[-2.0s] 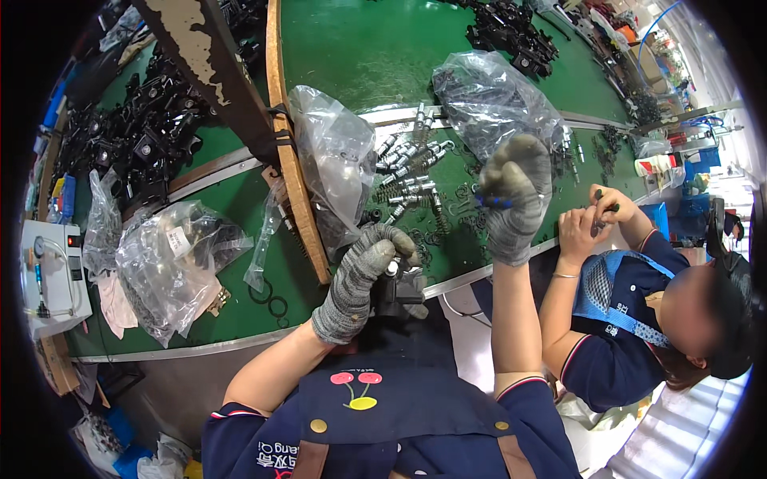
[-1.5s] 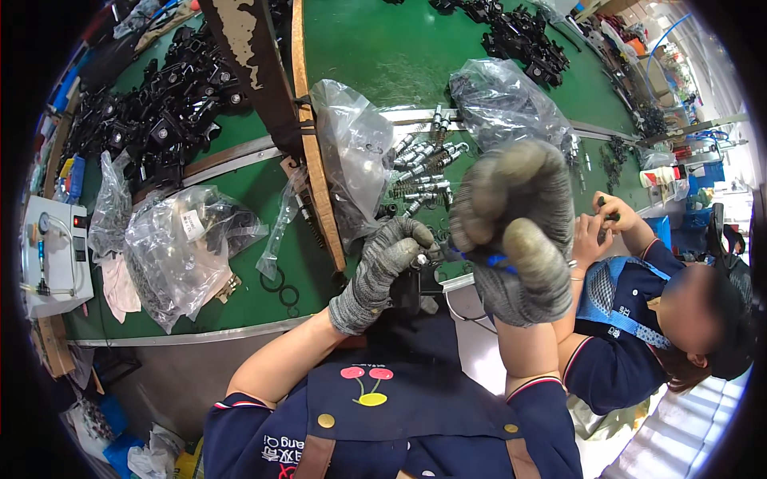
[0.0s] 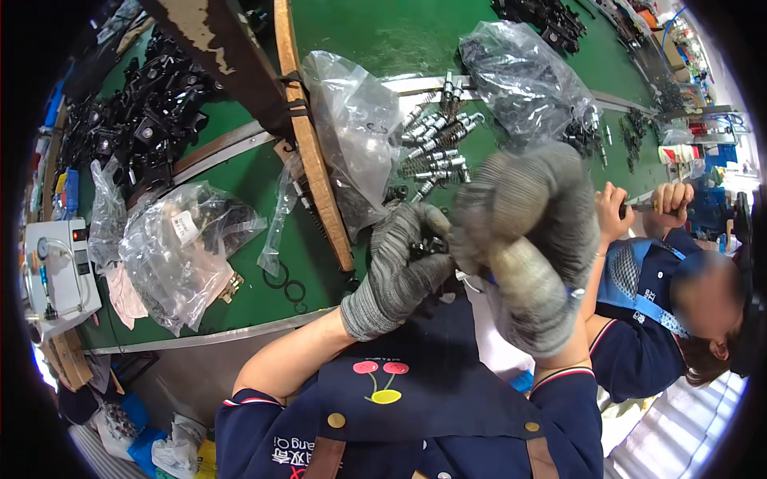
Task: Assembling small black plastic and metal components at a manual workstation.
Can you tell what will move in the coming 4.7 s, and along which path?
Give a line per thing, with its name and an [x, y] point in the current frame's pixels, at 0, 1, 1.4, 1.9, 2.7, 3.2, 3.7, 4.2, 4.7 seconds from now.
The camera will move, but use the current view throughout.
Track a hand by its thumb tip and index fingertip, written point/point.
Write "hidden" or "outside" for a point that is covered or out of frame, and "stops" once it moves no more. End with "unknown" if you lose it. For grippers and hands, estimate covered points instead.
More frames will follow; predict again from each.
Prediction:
blue-handled circlip pliers: [491, 285] [550, 168] [555, 157] [502, 283] [517, 317] [526, 339] [488, 362] [476, 355] [468, 295]
black cylinder housing: [429, 266] [423, 276] [423, 285] [429, 280] [431, 287] [432, 284] [429, 294] [163, 225] hidden
left hand: [449, 260]/[444, 227] [408, 240]/[421, 218] [398, 239]/[429, 230] [416, 221]/[442, 228] [431, 276]/[438, 230] [435, 275]/[435, 228] [444, 279]/[437, 237] [124, 197]/[140, 184] [201, 135]/[135, 116]
right hand: [485, 256]/[510, 159] [544, 218]/[567, 186] [541, 148]/[551, 147] [458, 270]/[465, 254] [518, 301]/[584, 219] [480, 292]/[561, 232] [506, 359]/[542, 329] [496, 335]/[535, 294] [472, 263]/[490, 232]

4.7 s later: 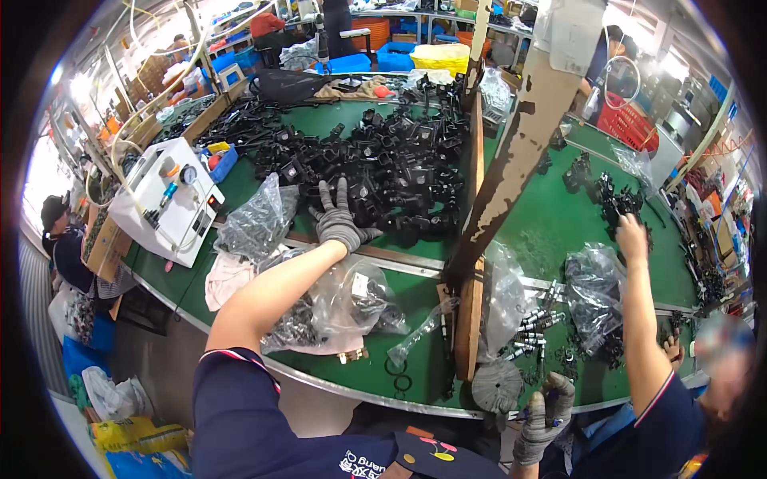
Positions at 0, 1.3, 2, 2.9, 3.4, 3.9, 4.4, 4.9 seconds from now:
blue-handled circlip pliers: [527, 416] [598, 334] [619, 263] hidden hidden [597, 200] hidden hidden
bunch of black housings: [599, 186] [599, 186] [599, 186] [599, 186] [582, 185] [571, 233] [574, 259] [576, 250]
curved black lever: hidden [584, 142] [584, 142] [553, 121] [538, 124] stops
left hand: [379, 233]/[339, 177] [599, 255]/[577, 234] [578, 258]/[573, 251] [555, 127]/[541, 116] [585, 163]/[578, 151] [583, 196]/[576, 202] [622, 188]/[611, 177] [590, 192]/[579, 178]
right hand: [537, 395]/[554, 378] [593, 326]/[601, 319] [617, 265]/[626, 255] [618, 191]/[618, 172] [602, 187]/[596, 165] [599, 200]/[588, 181] [634, 211]/[624, 195] [621, 232]/[607, 218]

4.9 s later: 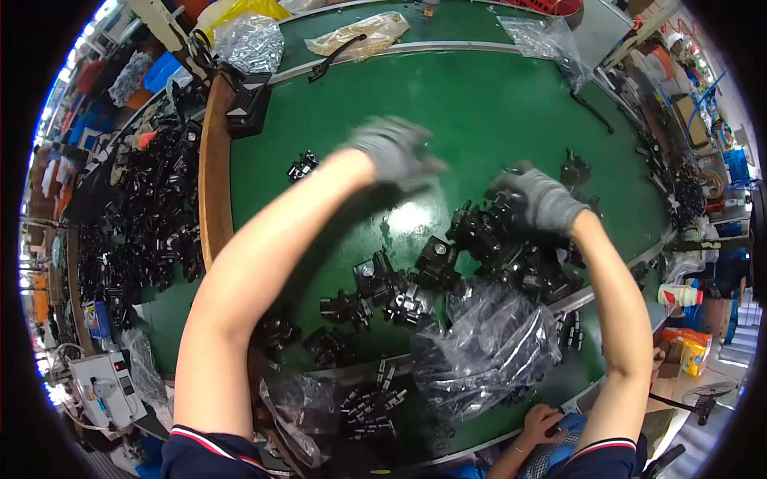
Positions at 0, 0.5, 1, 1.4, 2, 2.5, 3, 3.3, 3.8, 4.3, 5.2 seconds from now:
blue-handled circlip pliers: hidden hidden hidden hidden [408, 465] outside outside outside outside outside outside
bunch of black housings: [437, 269] [381, 307] [353, 353] stops
left hand: [440, 170]/[422, 133] [382, 251]/[369, 217] [358, 247]/[341, 222] outside outside outside outside outside/[370, 475] outside outside outside
right hand: [527, 208]/[496, 187] [441, 258]/[401, 235] [413, 285]/[368, 228] outside [396, 462]/[405, 459] [387, 420]/[384, 412] outside outside outside outside [430, 477]/[460, 476]

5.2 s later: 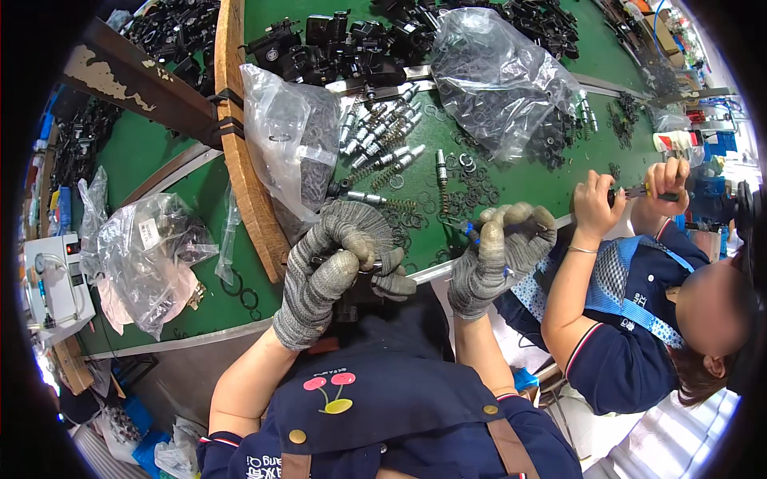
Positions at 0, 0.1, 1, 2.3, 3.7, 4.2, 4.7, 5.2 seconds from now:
blue-handled circlip pliers: [478, 242] [477, 237] [472, 232] [464, 364] [334, 399] [428, 375] [494, 361] [482, 262]
black cylinder housing: [351, 281] [352, 281] [350, 289] [348, 313] [336, 324] [315, 340] [313, 348] [315, 364]
silver piston with spring: hidden hidden hidden [363, 307] hidden [307, 322] [309, 341] [311, 356]
left hand: [352, 258]/[361, 258] [355, 254]/[366, 256] [352, 244]/[363, 245] [351, 264]/[361, 259] [336, 323]/[344, 274] [289, 294]/[338, 270] [343, 341]/[354, 330] [312, 339]/[343, 275]
right hand: [493, 222]/[538, 209] [494, 217]/[541, 206] [471, 227]/[519, 187] [588, 429]/[666, 278] [377, 438]/[413, 343] [543, 341]/[524, 271] [561, 391]/[634, 231] [491, 233]/[540, 177]

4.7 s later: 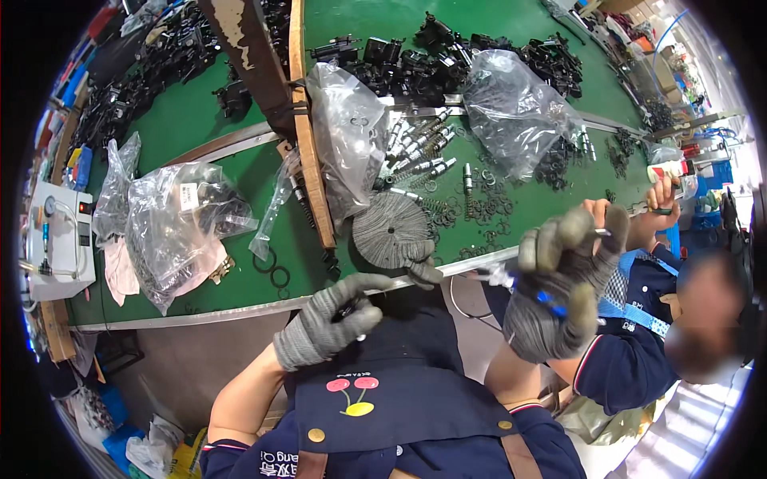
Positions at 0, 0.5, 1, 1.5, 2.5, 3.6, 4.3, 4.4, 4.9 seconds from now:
blue-handled circlip pliers: [533, 291] [507, 242] [494, 216] [495, 214] [489, 209] [513, 218] [444, 226] [438, 229] [448, 241]
black cylinder housing: [348, 321] [356, 328] [371, 307] [382, 293] [384, 288] [403, 270] [407, 249] [404, 249] [398, 254]
silver piston with spring: [358, 299] [352, 320] [362, 298] [375, 282] [378, 276] [395, 256] [413, 238] [410, 239] hidden
left hand: [379, 313]/[388, 306] [365, 292]/[385, 253] [378, 268]/[383, 237] [380, 252]/[395, 232] [382, 245]/[394, 224] [389, 231]/[410, 203] [415, 232]/[416, 192] stops
right hand: [591, 295]/[619, 191] [516, 216]/[551, 178] [500, 204]/[527, 158] [500, 206]/[525, 161] [493, 204]/[507, 152] [570, 193]/[561, 117] [433, 196]/[436, 113] [433, 199]/[439, 115] [438, 203]/[433, 146]

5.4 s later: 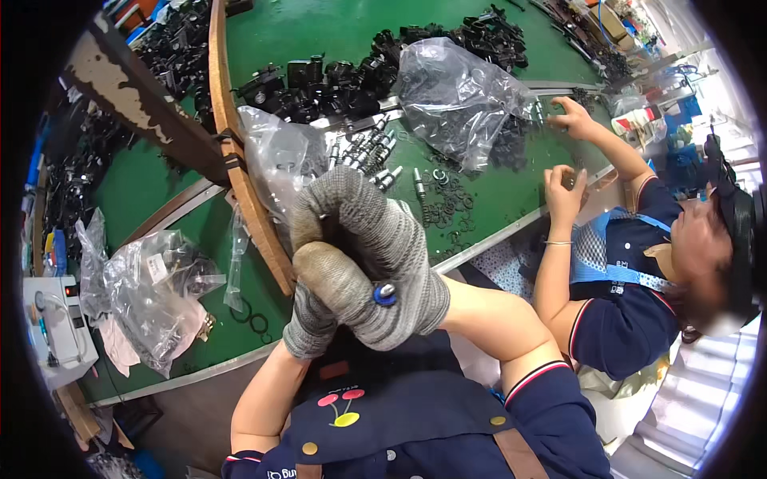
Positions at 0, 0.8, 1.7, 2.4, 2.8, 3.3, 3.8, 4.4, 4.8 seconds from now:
blue-handled circlip pliers: [381, 293] [535, 164] [433, 280] [401, 293] [412, 329] [476, 195] [355, 82] [428, 153] [452, 161]
black cylinder housing: [362, 293] [371, 301] [366, 297] [362, 295] [355, 291] [283, 310] hidden hidden hidden
black cylinder housing: hidden hidden hidden hidden hidden [336, 88] [345, 82] [377, 276] [366, 282]
left hand: [365, 271]/[360, 226] [343, 276]/[358, 230] [343, 261]/[362, 227] [355, 284]/[357, 226] [372, 279]/[356, 222] [302, 311]/[296, 285] [133, 211]/[132, 182] [330, 240]/[365, 240] [341, 234]/[364, 228]
right hand: [314, 262]/[288, 195] [514, 145]/[523, 147] [387, 253]/[388, 235] [391, 262]/[463, 140] [347, 276]/[350, 202] [432, 179]/[436, 151] [354, 92]/[353, 74] [419, 148]/[441, 142] [408, 156]/[411, 153]

